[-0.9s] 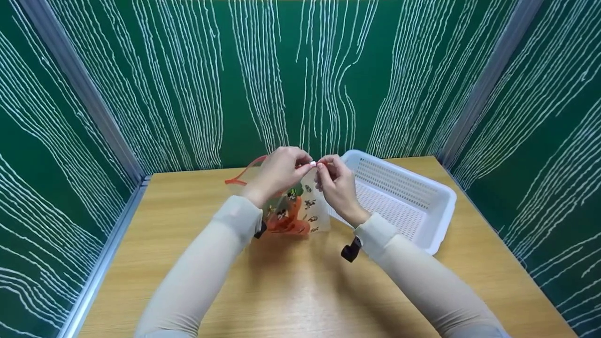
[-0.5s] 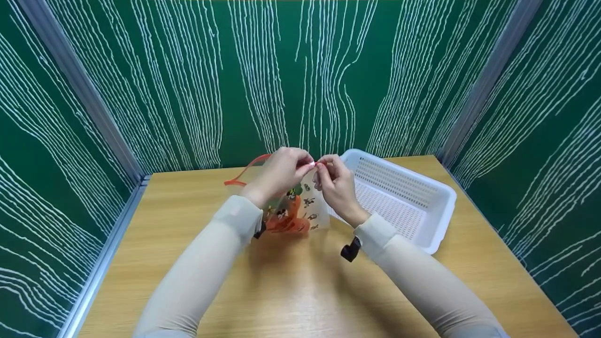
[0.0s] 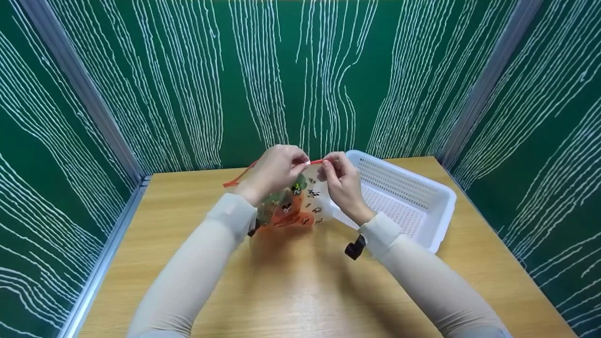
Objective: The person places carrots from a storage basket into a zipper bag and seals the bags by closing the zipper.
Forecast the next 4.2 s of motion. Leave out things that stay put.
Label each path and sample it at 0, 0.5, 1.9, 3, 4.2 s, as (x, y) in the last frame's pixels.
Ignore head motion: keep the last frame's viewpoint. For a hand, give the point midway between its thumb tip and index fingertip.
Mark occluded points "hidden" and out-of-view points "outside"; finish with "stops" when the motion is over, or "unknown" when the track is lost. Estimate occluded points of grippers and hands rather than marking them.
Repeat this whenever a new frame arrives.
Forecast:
clear printed zipper bag with carrots: (286, 198) (289, 197) (293, 202) (289, 207) (278, 214)
left hand: (322, 163) (317, 161) (261, 168) (257, 170) (265, 220)
right hand: (335, 160) (343, 158) (351, 164) (324, 201) (312, 202)

